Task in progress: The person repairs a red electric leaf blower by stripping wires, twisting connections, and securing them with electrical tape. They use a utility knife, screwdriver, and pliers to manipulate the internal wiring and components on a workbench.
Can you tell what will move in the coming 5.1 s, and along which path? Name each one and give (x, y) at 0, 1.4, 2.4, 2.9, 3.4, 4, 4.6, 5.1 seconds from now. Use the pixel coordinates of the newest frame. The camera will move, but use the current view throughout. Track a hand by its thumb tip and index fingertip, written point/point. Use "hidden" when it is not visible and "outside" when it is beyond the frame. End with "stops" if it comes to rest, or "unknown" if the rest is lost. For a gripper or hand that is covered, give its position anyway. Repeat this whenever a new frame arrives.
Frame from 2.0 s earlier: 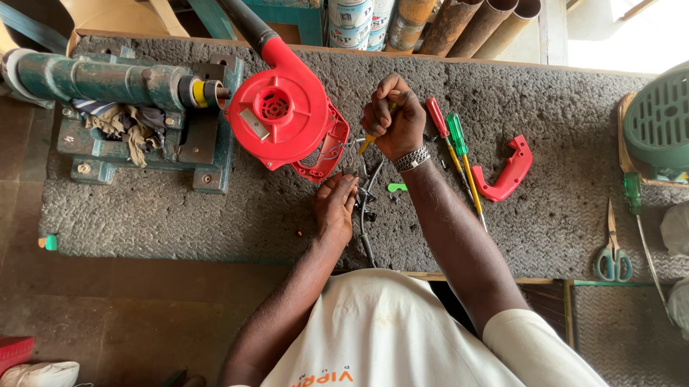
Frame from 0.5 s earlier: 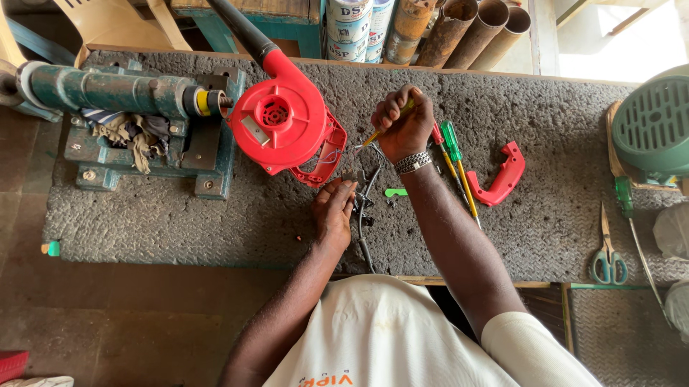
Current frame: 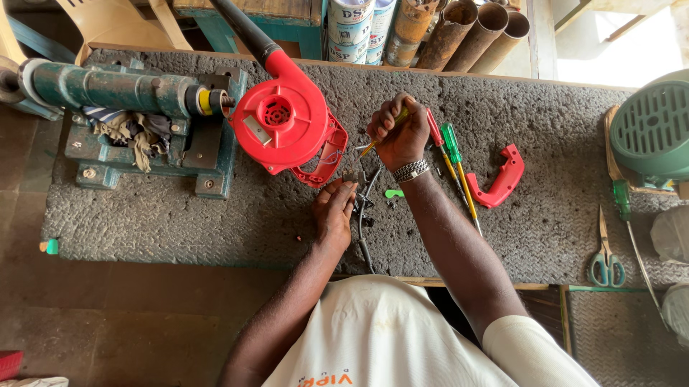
yellow tester screwdriver: (383, 131) (373, 136) (373, 134) (375, 136) (375, 137) (377, 138) (410, 144) (389, 149)
right hand: (409, 98)/(398, 114) (394, 101)/(384, 119) (392, 102)/(384, 119) (396, 103)/(387, 119) (397, 102)/(388, 120) (400, 102)/(391, 120) (409, 97)/(404, 107) (374, 158)/(365, 143)

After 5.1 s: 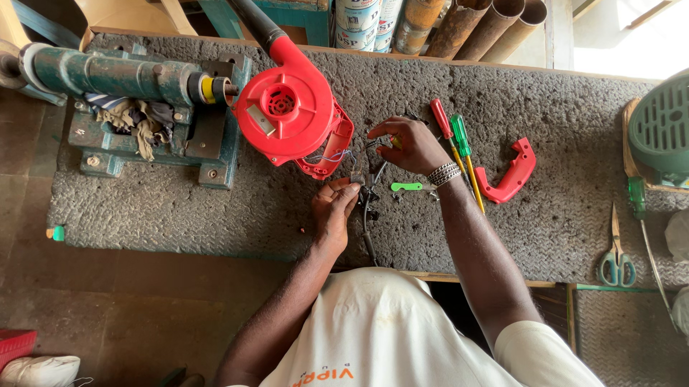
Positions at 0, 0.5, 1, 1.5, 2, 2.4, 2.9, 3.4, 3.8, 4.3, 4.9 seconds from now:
yellow tester screwdriver: (395, 142) (394, 145) (392, 146) (397, 147) (398, 152) (390, 157) (393, 159) (371, 152) (363, 156) (371, 142) (375, 137)
small black switch with wires: (356, 178) (356, 181) (359, 182) (360, 184) (360, 186) (360, 187) (360, 188) stops
left hand: (354, 188)/(352, 183) (355, 189)/(352, 185) (356, 192)/(353, 186) (358, 195)/(354, 191) (357, 196)/(357, 192) (359, 197)/(356, 193) (359, 198)/(357, 195) stops
right hand: (379, 151)/(371, 136) (380, 153)/(370, 143) (378, 154)/(373, 144) (380, 154)/(383, 146) (381, 156)/(388, 151) (374, 157)/(384, 155) (379, 164)/(386, 155) (353, 154)/(348, 152) (350, 163)/(353, 161) (356, 144)/(357, 139) (358, 143)/(355, 137)

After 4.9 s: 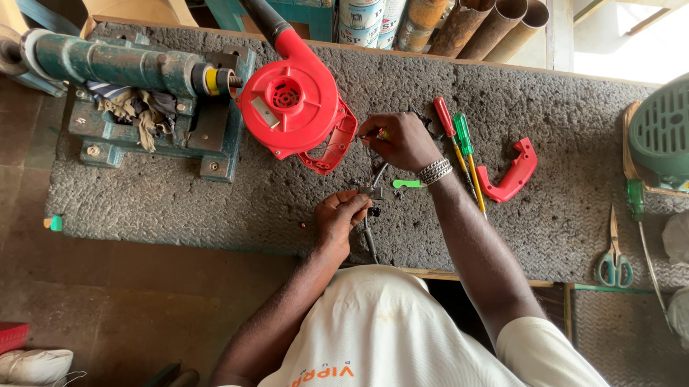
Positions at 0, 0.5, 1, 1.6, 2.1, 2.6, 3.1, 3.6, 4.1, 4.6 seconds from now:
yellow tester screwdriver: (382, 134) (396, 131) (408, 131) (453, 158) (448, 160) (448, 133) (438, 136) (430, 148) (399, 149) (397, 148)
small black switch with wires: (365, 190) (366, 190) (365, 189) (363, 186) (359, 183) (358, 182) (356, 181) (353, 180) (360, 182) (360, 182)
left hand: (363, 198)/(361, 196) (363, 198)/(360, 195) (363, 197)/(359, 193) (361, 194)/(357, 189) (358, 191)/(355, 187) (356, 191)/(352, 187) (355, 189)/(352, 186) (351, 187)/(345, 182) (358, 190)/(351, 186) (358, 191)/(351, 186)
right hand: (366, 139)/(363, 133) (377, 138)/(372, 130) (389, 139)/(383, 128) (469, 115)/(464, 116) (465, 130)/(461, 115) (474, 120)/(476, 115) (458, 122)/(461, 116) (449, 131)/(449, 117) (413, 132)/(414, 122) (409, 130)/(411, 120)

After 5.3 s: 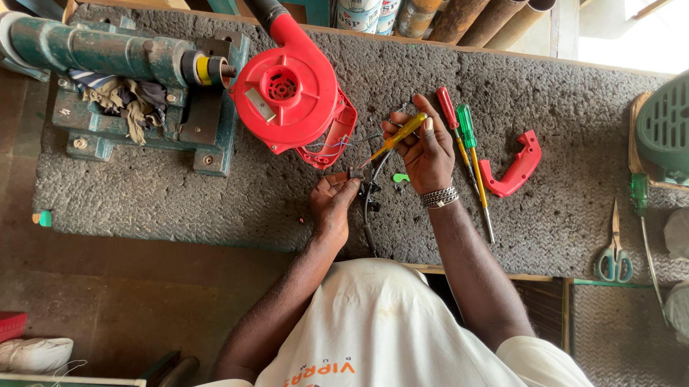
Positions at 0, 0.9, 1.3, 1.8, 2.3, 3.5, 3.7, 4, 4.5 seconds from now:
right hand: (431, 120)/(417, 98) (410, 131)/(422, 108) (413, 131)/(427, 112) (414, 132)/(428, 113) (412, 135)/(426, 116) (411, 142)/(431, 123) (412, 142)/(431, 122) (403, 147)/(424, 126) (404, 147)/(422, 126)

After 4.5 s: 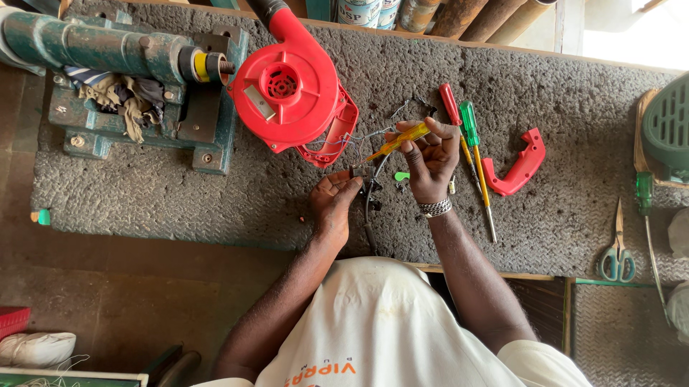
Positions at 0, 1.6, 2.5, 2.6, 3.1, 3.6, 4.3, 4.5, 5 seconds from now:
yellow tester screwdriver: (395, 142) (395, 143) (394, 144) (395, 144) (395, 144) (395, 145) (421, 165) (410, 183) (408, 191)
left hand: (358, 182)/(351, 175) (358, 182)/(350, 176) (357, 183)/(350, 175) (358, 182)/(351, 175) (358, 182)/(350, 176) (357, 182)/(349, 175) (351, 177)/(345, 171) (350, 176)/(344, 169) (344, 174)/(341, 169)
right hand: (406, 145)/(425, 123) (407, 145)/(423, 124) (408, 145)/(423, 124) (408, 145)/(423, 124) (406, 146)/(422, 125) (407, 148)/(423, 127) (428, 146)/(437, 122) (411, 164)/(411, 145) (404, 178)/(410, 162)

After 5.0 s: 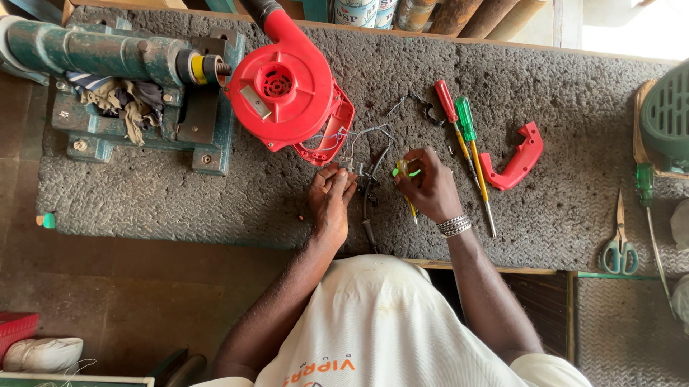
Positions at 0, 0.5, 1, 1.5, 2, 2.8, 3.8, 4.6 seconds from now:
yellow tester screwdriver: (407, 188) (404, 183) (402, 184) (390, 209) stops
small black switch with wires: (346, 164) (345, 166) (345, 166) (348, 170) (350, 172) (317, 190) (322, 169) (336, 180)
black power cord with plug: hidden hidden hidden hidden hidden outside (575, 185) (570, 198)
left hand: (343, 173)/(339, 168) (340, 173)/(337, 168) (342, 174)/(339, 168) (345, 179)/(340, 170) (345, 178)/(341, 171) (340, 175)/(340, 179) (315, 176)/(316, 172) (332, 187)/(331, 173)
right hand: (403, 175)/(408, 159) (395, 189)/(405, 168) (394, 189)/(401, 170) (419, 193)/(426, 174) unknown

